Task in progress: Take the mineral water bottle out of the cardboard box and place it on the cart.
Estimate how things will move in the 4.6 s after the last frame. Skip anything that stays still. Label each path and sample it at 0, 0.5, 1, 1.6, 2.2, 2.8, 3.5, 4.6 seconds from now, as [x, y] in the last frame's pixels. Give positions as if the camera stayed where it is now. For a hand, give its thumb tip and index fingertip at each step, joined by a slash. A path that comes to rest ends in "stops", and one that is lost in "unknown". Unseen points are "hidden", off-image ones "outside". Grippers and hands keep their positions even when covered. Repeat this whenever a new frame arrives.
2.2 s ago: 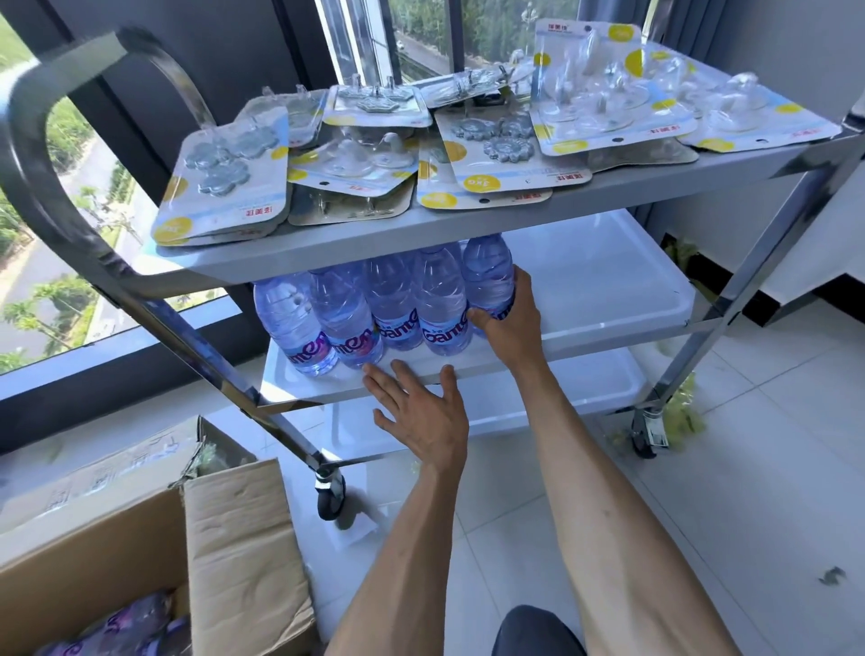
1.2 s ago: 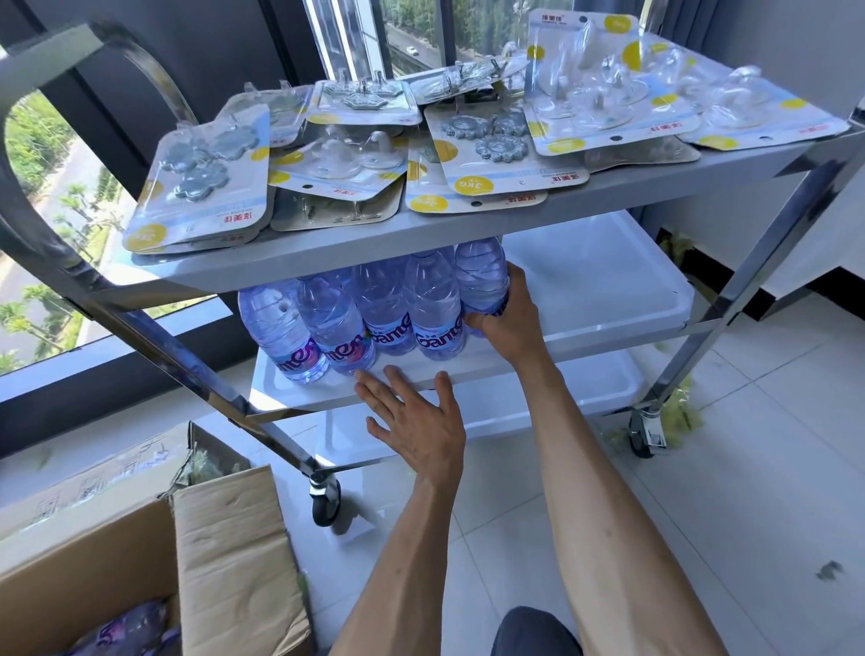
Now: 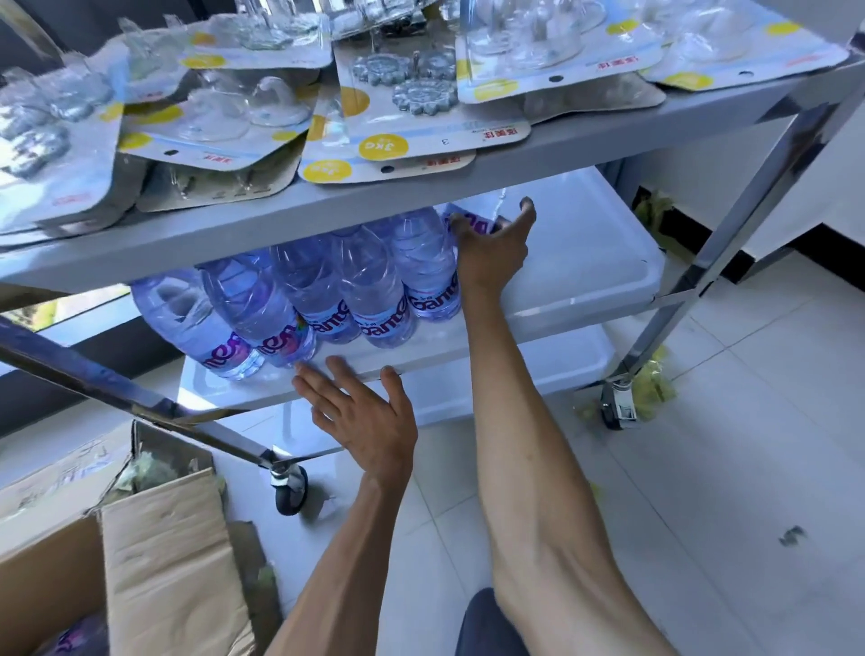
clear Ganten water bottle: [470, 222] [515, 256] [421, 283] [424, 257] [425, 243] stops
left hand: [385, 371]/[331, 362] [392, 361]/[363, 334] [395, 358]/[357, 331] [397, 354]/[357, 331] [396, 355]/[357, 333] [288, 436]/[293, 405] outside outside
right hand: [454, 216]/[518, 205] [472, 291]/[534, 272] [411, 319]/[453, 279] [412, 288]/[448, 240] [414, 259]/[451, 217] [411, 404]/[421, 370] outside/[68, 643] outside

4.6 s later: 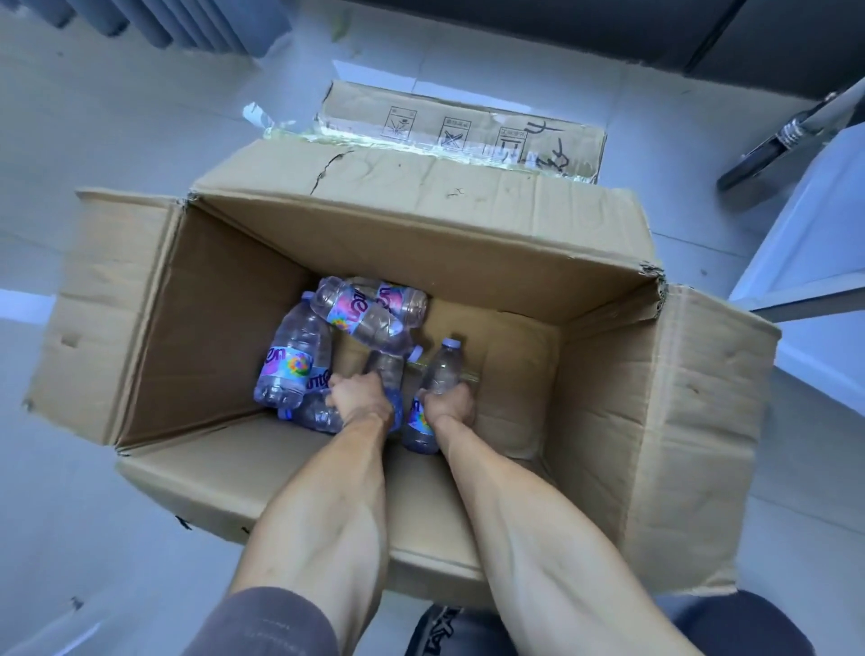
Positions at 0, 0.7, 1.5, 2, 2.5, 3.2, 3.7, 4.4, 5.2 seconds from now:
clear Ganten water bottle: [434, 395] [672, 500] hidden hidden hidden hidden hidden hidden hidden
clear Ganten water bottle: [384, 383] [509, 403] outside hidden hidden hidden outside outside outside
left hand: [364, 397]/[364, 389] [559, 412]/[485, 361] unknown
right hand: [417, 389]/[439, 391] [589, 470]/[679, 402] unknown

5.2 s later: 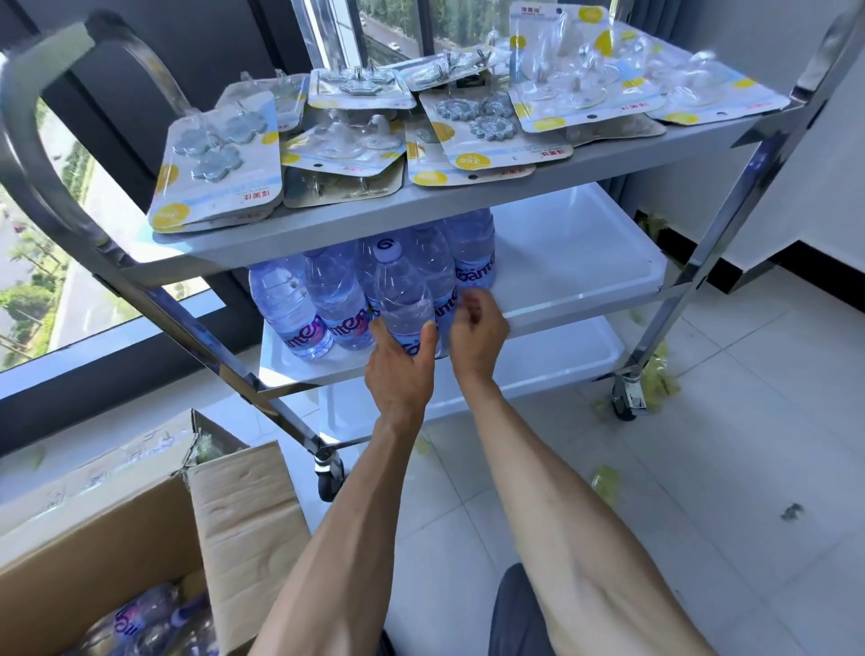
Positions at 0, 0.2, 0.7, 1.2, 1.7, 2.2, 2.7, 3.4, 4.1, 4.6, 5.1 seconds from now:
clear Ganten water bottle: [400, 299] [407, 298] [464, 280] [477, 268] [476, 260] stops
clear Ganten water bottle: hidden hidden hidden hidden hidden [187, 654] [187, 654] [187, 654] outside [123, 617] [160, 581]
clear Ganten water bottle: hidden hidden hidden hidden hidden hidden outside outside outside [61, 646] outside
left hand: [422, 321]/[384, 322] [426, 334]/[390, 325] [422, 372]/[410, 349] [433, 372]/[410, 347] [437, 373]/[412, 350] [371, 378]/[372, 363] [152, 498]/[164, 482] outside outside [127, 618]/outside [76, 594]/[40, 586]
right hand: [465, 313]/[459, 301] [401, 315]/[421, 304] [440, 302]/[477, 301] [463, 315]/[495, 285] [465, 300]/[504, 270] [451, 373]/[473, 333] [286, 444]/[276, 436] [163, 619]/[180, 611] outside/[205, 640] [112, 649]/[141, 588] [135, 608]/[187, 523]

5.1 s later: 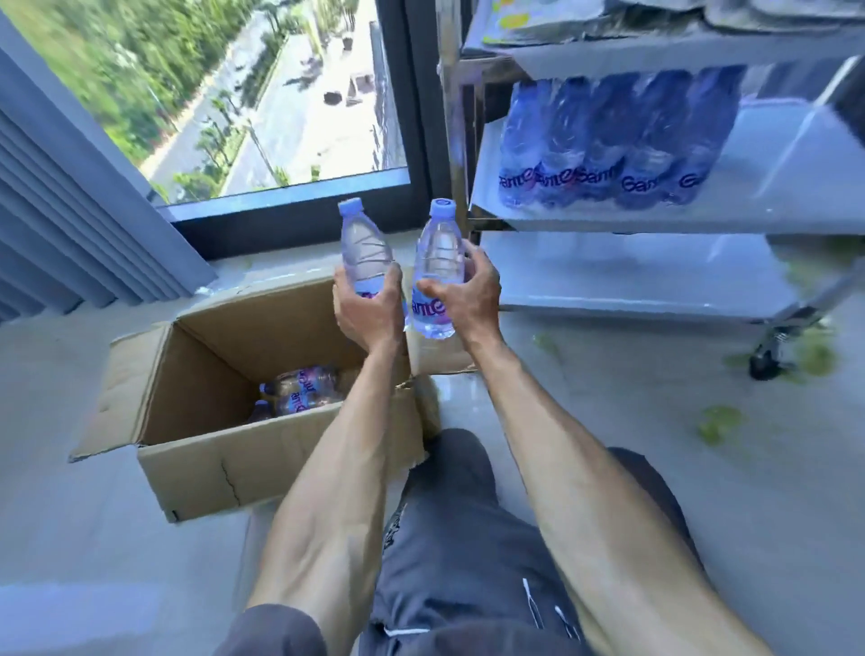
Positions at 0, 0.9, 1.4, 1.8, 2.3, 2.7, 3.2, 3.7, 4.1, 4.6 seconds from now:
clear Ganten water bottle: [437, 272] [712, 414] [679, 402] [657, 394] [635, 385] [675, 333] [777, 136] [774, 111] [790, 112] hidden
clear Ganten water bottle: [366, 256] [620, 390] [600, 381] [588, 375] [576, 370] [592, 340] [646, 163] [677, 188] [727, 164] [749, 146]
left hand: [391, 260]/[353, 262] [687, 371]/[628, 355] unknown
right hand: [419, 283]/[448, 253] [735, 378]/[679, 373] unknown

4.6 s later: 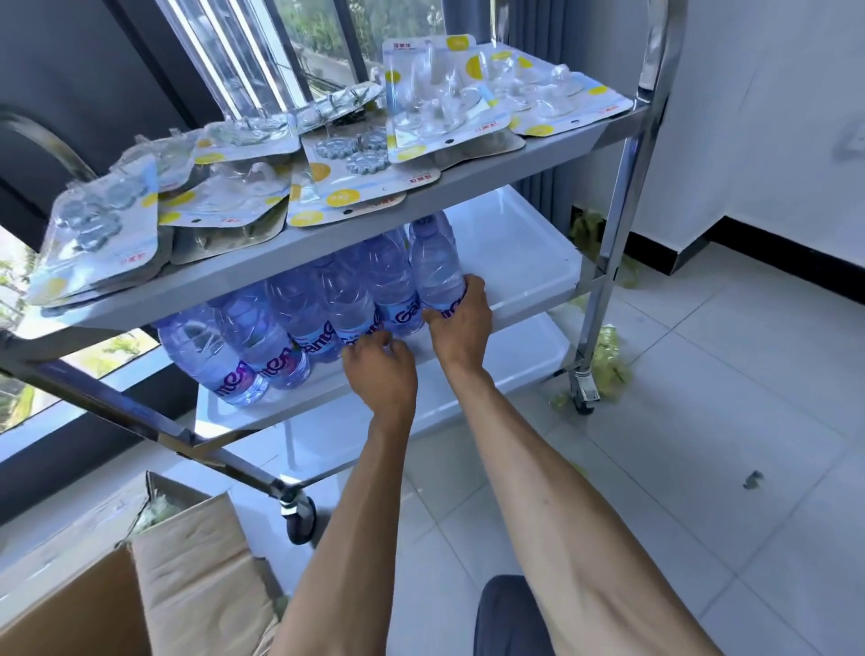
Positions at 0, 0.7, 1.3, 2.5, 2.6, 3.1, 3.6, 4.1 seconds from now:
clear Ganten water bottle: [437, 268] [439, 275] [439, 275] [438, 267] [439, 266] [425, 250] stops
left hand: [390, 348]/[396, 349] [401, 376]/[401, 353] [403, 368]/[403, 349] [402, 357]/[401, 356] stops
right hand: [427, 312]/[454, 288] [482, 241]/[486, 240] [461, 228]/[493, 230] [451, 307]/[461, 289] [434, 304]/[462, 285] [429, 281]/[446, 266] [463, 271]/[504, 250] [458, 283]/[500, 267]

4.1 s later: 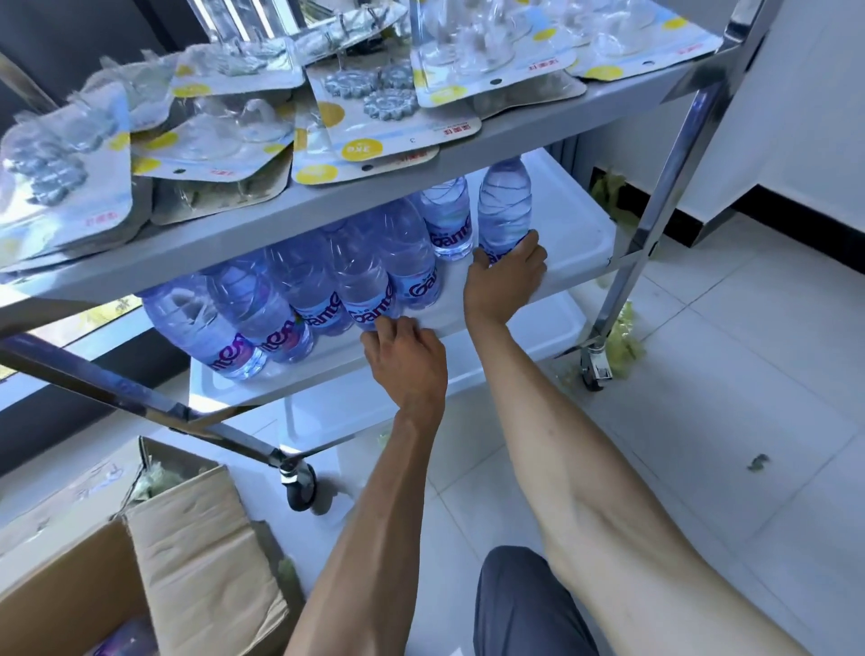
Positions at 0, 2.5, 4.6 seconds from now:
clear Ganten water bottle: [504, 208] hidden [471, 216]
clear Ganten water bottle: hidden [122, 653] outside
left hand: [415, 334]/[414, 335] [131, 636]/[140, 647] outside
right hand: [478, 252]/[527, 236] outside/[179, 643] outside

